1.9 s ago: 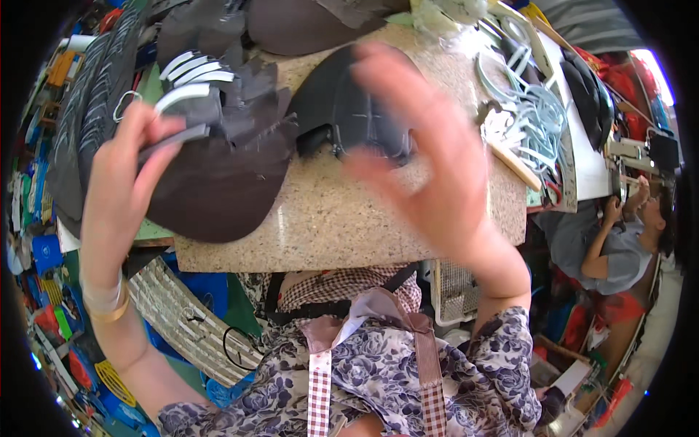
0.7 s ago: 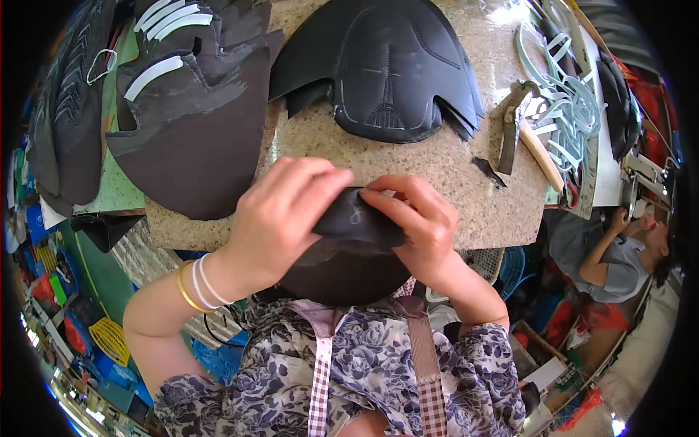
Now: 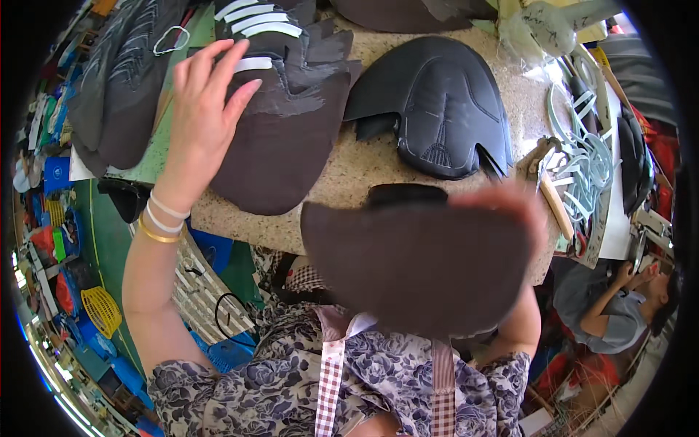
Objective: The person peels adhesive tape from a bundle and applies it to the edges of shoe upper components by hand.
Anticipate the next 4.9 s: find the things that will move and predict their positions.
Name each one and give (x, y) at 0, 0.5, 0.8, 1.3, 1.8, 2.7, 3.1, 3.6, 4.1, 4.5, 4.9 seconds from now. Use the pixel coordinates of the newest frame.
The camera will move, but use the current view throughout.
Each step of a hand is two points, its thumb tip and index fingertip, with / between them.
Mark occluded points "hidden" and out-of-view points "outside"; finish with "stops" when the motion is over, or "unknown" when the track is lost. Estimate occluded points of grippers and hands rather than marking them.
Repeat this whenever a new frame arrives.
black leather shoe upper: (415, 260) (441, 98) (441, 98) (441, 98) (441, 98) hidden hidden hidden hidden hidden hidden
black leather shoe upper: (273, 137) (315, 283) (336, 299) (364, 261) (370, 258) (431, 94) stops
black leather shoe upper: hidden (261, 113) (261, 113) (261, 113) (261, 113) (268, 113) (327, 302) (364, 271) (360, 271) (368, 274) (359, 268)
left hand: (247, 83)/(246, 49) (295, 306)/(266, 247) (316, 354)/(347, 293) (358, 230)/(382, 209) (331, 233)/(356, 206) (240, 50)/(227, 36) (295, 312)/(304, 268) (362, 238)/(376, 220) (345, 231)/(363, 211) (340, 247)/(361, 217) (274, 136)/(308, 123)
right hand: (477, 225)/(476, 198) (338, 261)/(379, 223) (362, 304)/(398, 285) (409, 234)/(408, 196) (426, 247)/(412, 212) (466, 93)/(504, 49) (349, 302)/(382, 264) (406, 233)/(402, 208) (416, 250)/(408, 220) (422, 261)/(409, 223) (413, 294)/(401, 259)

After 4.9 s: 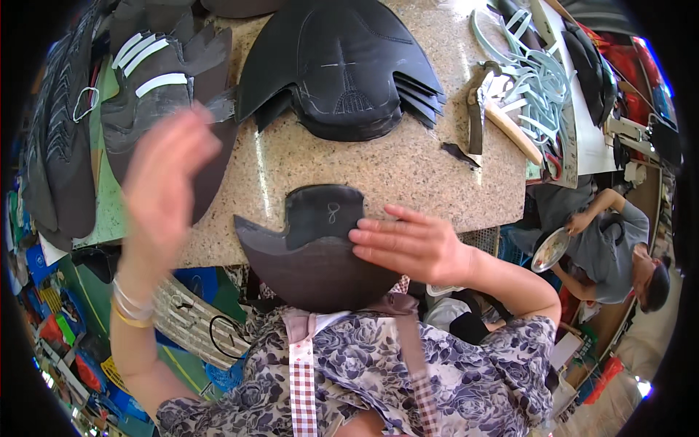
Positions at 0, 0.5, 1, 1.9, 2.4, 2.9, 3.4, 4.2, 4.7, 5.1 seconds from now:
black leather shoe upper: (325, 257) (323, 49) (323, 49) (320, 60) (305, 85) (307, 85) (301, 85) (295, 77) stops
black leather shoe upper: (164, 137) (164, 137) (130, 204) hidden hidden hidden hidden hidden (247, 259) (220, 265)
left hand: (182, 163)/(210, 137) (151, 87)/(145, 47) (42, 150)/(41, 118) (350, 86)/(379, 75) (381, 94)/(418, 72) (362, 100)/(376, 86) (339, 112)/(368, 99) (237, 331)/(243, 315) (224, 283)/(227, 255) (224, 301)/(214, 286)
right hand: (382, 270)/(356, 240) (387, 39)/(404, 1) (214, 213)/(225, 91) (390, 128)/(409, 111) (381, 117)/(403, 105) (366, 128)/(389, 112) (358, 143)/(377, 131) (395, 157)/(412, 144) (293, 242)/(274, 238) (269, 283)/(244, 263)

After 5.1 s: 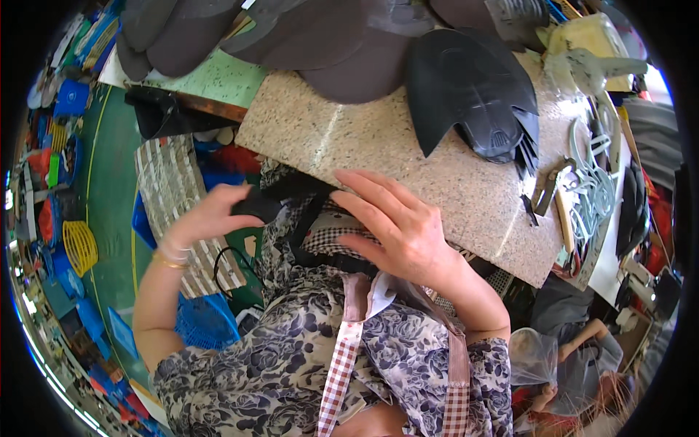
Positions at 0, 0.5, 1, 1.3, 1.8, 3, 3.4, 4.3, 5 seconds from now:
black leather shoe upper: (278, 194) (384, 217) (394, 238) (386, 232) (391, 238) (508, 85) stops
black leather shoe upper: (295, 33) (295, 33) (295, 33) (295, 33) (295, 33) (316, 178) (386, 251) (411, 231) (391, 234)
left hand: (261, 229)/(260, 209) (370, 169)/(409, 139) (406, 200)/(441, 186) (388, 176)/(422, 167) (385, 197)/(415, 177) (262, 113)/(281, 77) (374, 270)/(385, 233) (401, 195)/(422, 180) (347, 83)/(359, 69)
right hand: (350, 228)/(349, 194) (408, 229)/(428, 231) (434, 224)/(456, 195) (443, 220)/(452, 187) (454, 236)/(450, 203) (457, 163)/(516, 108) (399, 253)/(435, 238) (448, 226)/(451, 193) (444, 267)/(436, 238)

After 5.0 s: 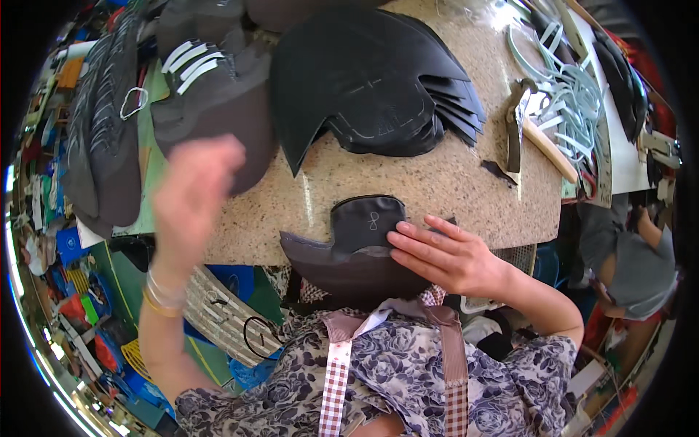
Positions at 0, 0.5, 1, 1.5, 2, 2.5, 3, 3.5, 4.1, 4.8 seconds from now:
black leather shoe upper: (360, 260) (431, 85) (455, 85) (455, 85) (455, 85) (455, 85) (455, 85) (455, 85) hidden hidden
black leather shoe upper: (216, 120) (216, 120) (216, 120) (307, 257) (302, 237) (319, 247) (365, 274) (362, 275) (379, 37) (359, 46)
black leather shoe upper: hidden hidden hidden hidden hidden (208, 122) (208, 122) (208, 122) (208, 122) (336, 292)
left hand: (227, 173)/(230, 151) (177, 88)/(167, 76) (132, 108)/(118, 109) (240, 238)/(224, 219) (258, 183)/(257, 147) (295, 214)/(320, 191) (332, 241)/(347, 220) (328, 271)/(350, 231) (201, 76)/(191, 54) (302, 322)/(298, 279)
right hand: (425, 269)/(400, 249) (347, 45)/(362, 19) (237, 106)/(261, 62) (281, 269)/(301, 199) (302, 235)/(337, 207) (356, 212)/(357, 198) (416, 247)/(402, 217) (394, 285)/(378, 221) (434, 38)/(452, 14) (345, 291)/(370, 261)

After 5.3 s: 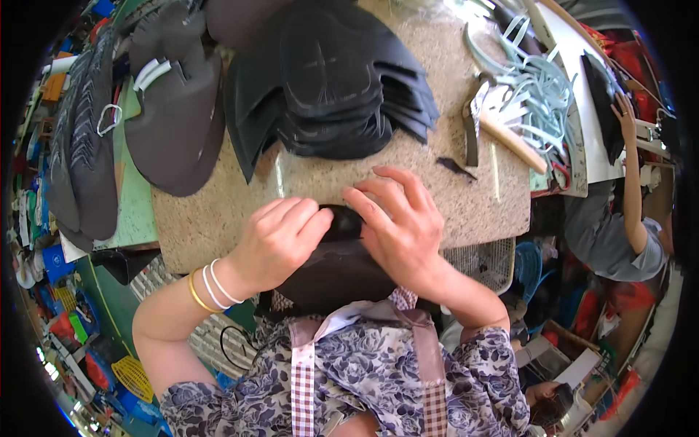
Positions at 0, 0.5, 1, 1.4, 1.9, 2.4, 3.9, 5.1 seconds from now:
black leather shoe upper: (336, 260) (342, 268) (323, 267) (321, 262) (323, 266) (341, 152) (324, 65) (324, 65)
black leather shoe upper: (175, 129) (175, 129) (175, 129) (175, 129) (175, 129) (175, 129) (239, 311) (324, 260)
white adhesive tape strip: (156, 73) (156, 73) (156, 73) (156, 73) (156, 73) (156, 73) (163, 293) hidden
left hand: (313, 236)/(326, 214) (302, 251)/(321, 221) (331, 79)/(358, 76) (347, 96)/(369, 95) (352, 94)/(379, 87) (144, 89)/(144, 71) (190, 289)/(202, 237) (293, 226)/(309, 199)
right hand: (364, 222)/(354, 191) (394, 234)/(368, 208) (351, 282)/(344, 230) (343, 276)/(336, 231) (344, 255)/(348, 205) (484, 166)/(517, 138) (170, 285)/(138, 225) (374, 239)/(352, 208)

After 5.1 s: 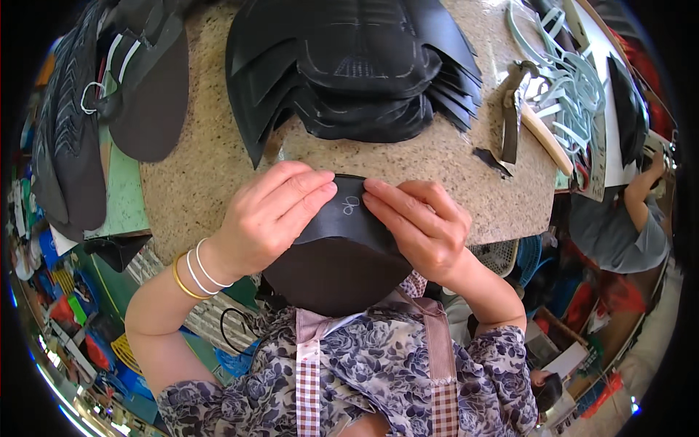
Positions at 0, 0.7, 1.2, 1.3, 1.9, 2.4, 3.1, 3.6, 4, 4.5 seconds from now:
black leather shoe upper: (339, 249) (342, 247) (346, 252) (344, 255) (349, 252) (351, 243) (346, 246) (334, 251) stops
white adhesive tape strip: hidden hidden (348, 208) (368, 219) (366, 225) (360, 217) (358, 228) hidden hidden hidden
left hand: (307, 214)/(327, 184) (300, 220)/(321, 185) (329, 207)/(336, 187) (334, 211)/(340, 186) (318, 238)/(322, 219) (318, 234)/(308, 230) (321, 252)/(323, 217) (304, 210)/(312, 198) (309, 226)/(320, 206) (284, 274)/(304, 237)
right hand: (396, 230)/(376, 197) (405, 222)/(382, 191) (371, 210)/(367, 188) (373, 212)/(365, 198) (375, 203)/(363, 187) (368, 186)/(359, 190) (364, 224)/(361, 204) (389, 220)/(370, 198) (394, 235)/(371, 204) (391, 281)/(368, 227)

